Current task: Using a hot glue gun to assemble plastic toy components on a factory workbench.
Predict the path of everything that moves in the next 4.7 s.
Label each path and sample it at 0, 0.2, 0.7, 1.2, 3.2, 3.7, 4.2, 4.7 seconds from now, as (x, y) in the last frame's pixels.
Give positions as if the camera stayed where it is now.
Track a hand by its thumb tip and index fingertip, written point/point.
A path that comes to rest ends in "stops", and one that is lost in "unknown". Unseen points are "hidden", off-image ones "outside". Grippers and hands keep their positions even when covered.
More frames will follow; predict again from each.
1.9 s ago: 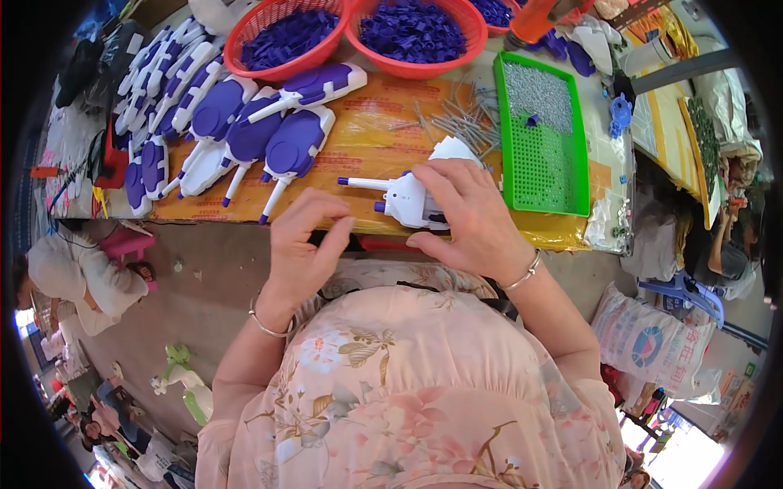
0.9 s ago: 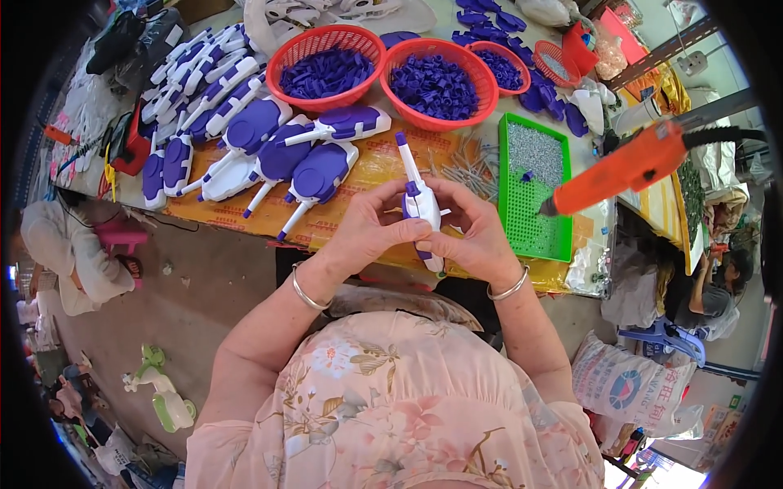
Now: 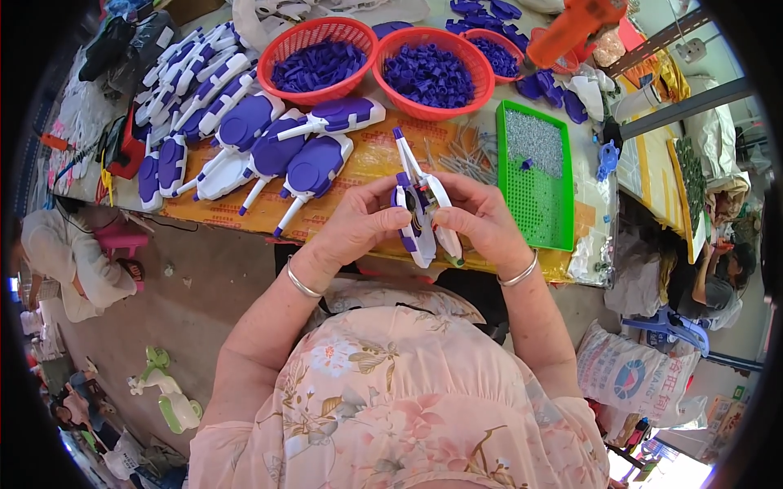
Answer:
purple and white toy gun: (425, 214) (425, 216) (420, 213) (436, 199) (433, 202) (427, 226) (405, 237) (391, 221)
small purple barrel cap: (398, 132) (399, 134) (386, 136) (382, 128) (422, 128) hidden hidden hidden
left hand: (406, 213)/(420, 178) (405, 212)/(423, 182) (399, 217)/(420, 180) (421, 204)/(430, 170) (448, 203)/(452, 180) (441, 241)/(446, 225) (423, 269)/(431, 260) (419, 267)/(430, 246)
right hand: (436, 216)/(425, 176) (435, 215)/(424, 178) (417, 233)/(423, 180) (458, 172)/(427, 172) (468, 202)/(490, 163) (496, 245)/(512, 251) (471, 295)/(484, 302) (472, 291)/(473, 317)

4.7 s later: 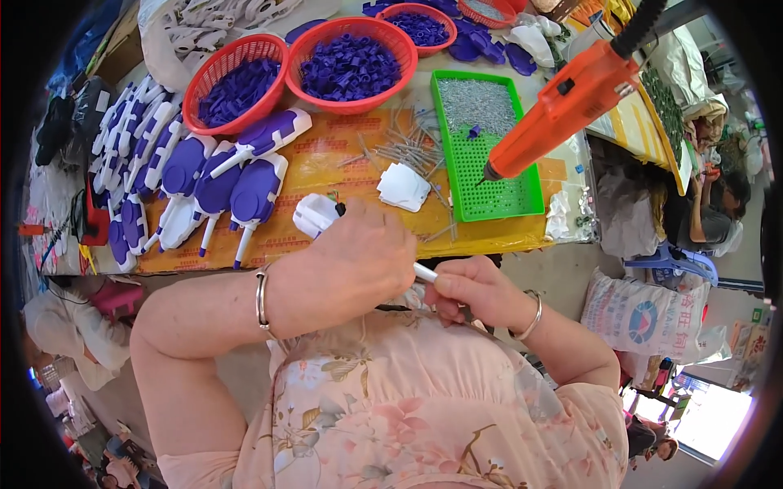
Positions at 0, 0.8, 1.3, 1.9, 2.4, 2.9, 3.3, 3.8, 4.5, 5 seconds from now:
purple and white toy gun: (336, 230) (320, 182) (333, 203) (364, 207) (369, 212) (371, 212) (377, 213) (377, 210) (377, 215) (379, 218)
left hand: (375, 269)/(382, 245) (315, 204)/(327, 186) (322, 173)/(340, 169) (351, 223)/(352, 178) (359, 238)/(352, 184) (357, 245)/(352, 184) (353, 228)/(351, 177) (345, 228)/(337, 189) (345, 222)/(336, 204) unknown
right hand: (436, 282)/(444, 308) (441, 260)/(443, 257) (388, 224)/(400, 187) (364, 244)/(371, 184) (373, 243)/(378, 193) (388, 225)/(386, 188) (372, 248)/(388, 185) (376, 243)/(389, 181) (377, 249)/(387, 186) (378, 252)/(388, 189)

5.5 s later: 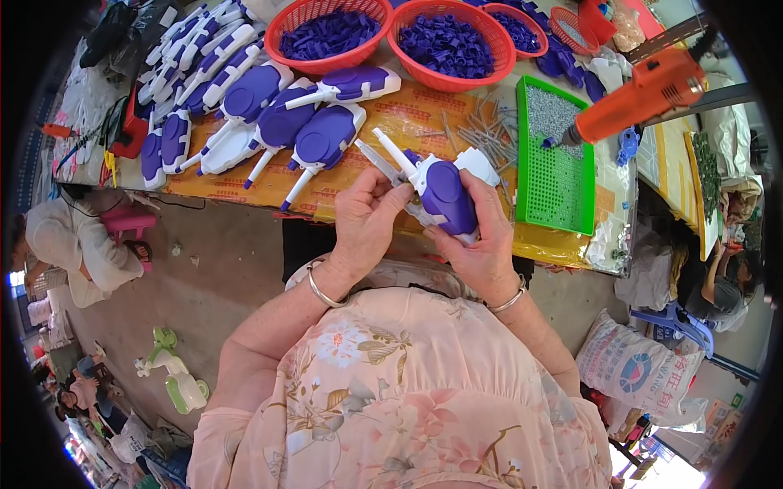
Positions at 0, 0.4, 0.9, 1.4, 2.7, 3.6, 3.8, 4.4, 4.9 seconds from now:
left hand: (407, 190)/(406, 177) (410, 191)/(412, 171) (400, 171)/(412, 156) (406, 173)/(414, 154) (403, 174)/(415, 157) (400, 186)/(407, 175) (398, 182)/(404, 176) (400, 187)/(406, 168) (399, 187)/(407, 175)

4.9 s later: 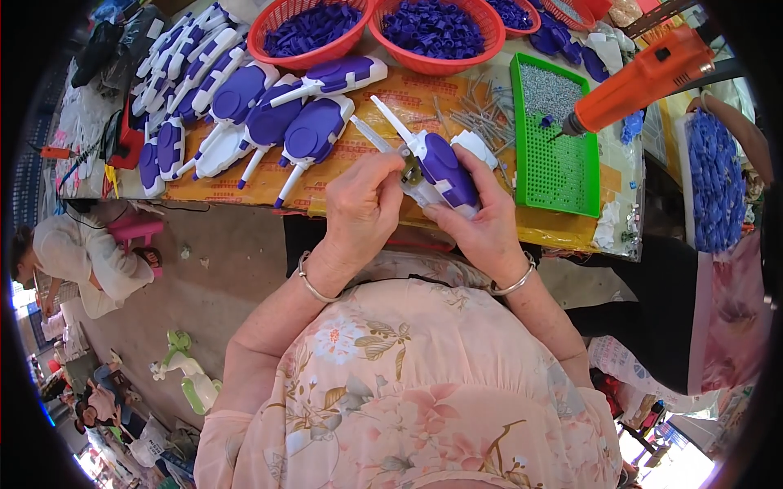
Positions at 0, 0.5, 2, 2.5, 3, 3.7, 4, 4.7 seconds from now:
left hand: (392, 176)/(398, 163) (386, 173)/(397, 168) (423, 186)/(419, 166) (425, 180)/(412, 154) (410, 182)/(402, 164) (375, 173)/(374, 163) (389, 172)/(387, 166) (399, 177)/(397, 164)

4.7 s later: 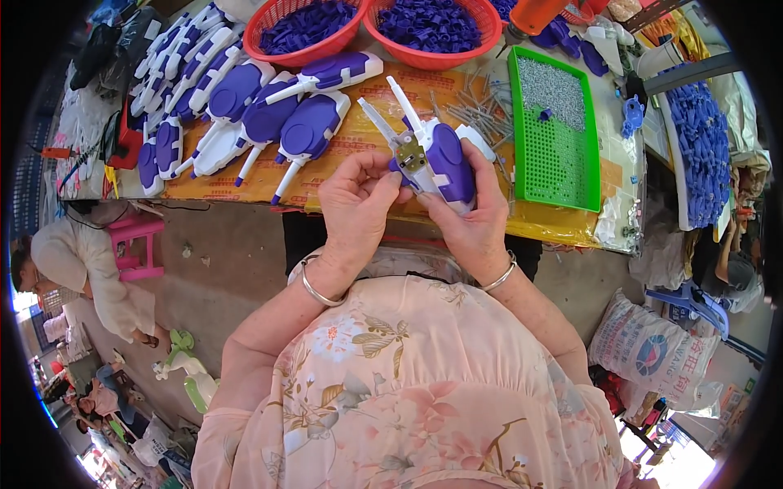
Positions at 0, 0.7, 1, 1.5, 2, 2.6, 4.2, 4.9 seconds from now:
purple and white toy gun: (437, 164) (438, 167) (439, 170) (444, 167) (444, 171) (450, 176) (446, 179) (443, 185)
purple plastic trigger piece: (396, 167) (398, 168) (397, 169) (402, 169) (401, 170) (410, 184) hidden hidden
left hand: (396, 171)/(394, 159) (399, 173)/(395, 170) (399, 176)/(398, 177) (405, 180)/(397, 180) (403, 182)/(398, 184) (426, 195)/(416, 154) (421, 206)/(425, 142) (422, 211)/(425, 142)
right hand: (427, 197)/(461, 145) (427, 199)/(463, 145) (430, 200)/(464, 144) (431, 200)/(466, 147) (432, 203)/(468, 149) (440, 217)/(473, 147) (450, 219)/(471, 153) (446, 224)/(466, 158)

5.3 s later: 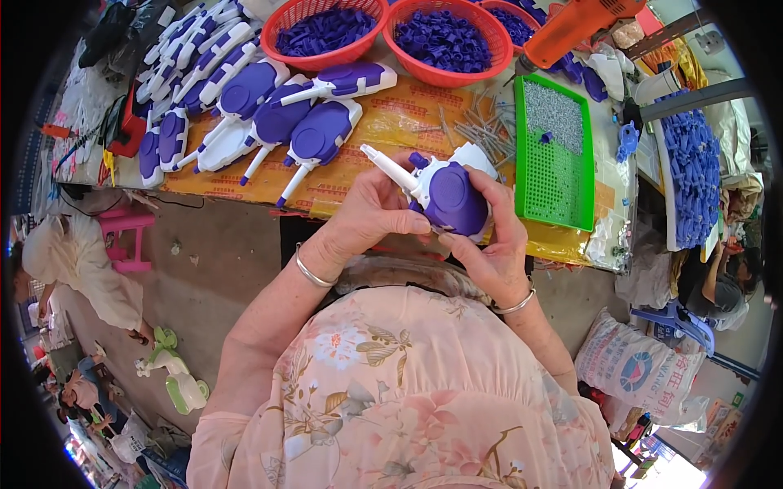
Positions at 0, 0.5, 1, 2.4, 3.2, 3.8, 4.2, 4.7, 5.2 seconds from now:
purple and white toy gun: (449, 198) (443, 201) (436, 201) (418, 202) (415, 179) (418, 169) (426, 169) (430, 171) (429, 177)
left hand: (428, 225)/(431, 156) (424, 230)/(428, 159) (417, 240)/(428, 160) (407, 229)/(412, 170) (407, 175)/(407, 160) (419, 176)/(415, 148) (418, 174)/(419, 157) (392, 146)/(412, 154) (389, 152)/(410, 161)
right hand: (449, 238)/(473, 176) (441, 241)/(466, 180) (434, 238)/(460, 181) (443, 235)/(459, 199) (462, 186)/(451, 174) (438, 185)/(435, 171) (449, 180)/(441, 171) (455, 178)/(445, 171) (454, 183)/(442, 180)

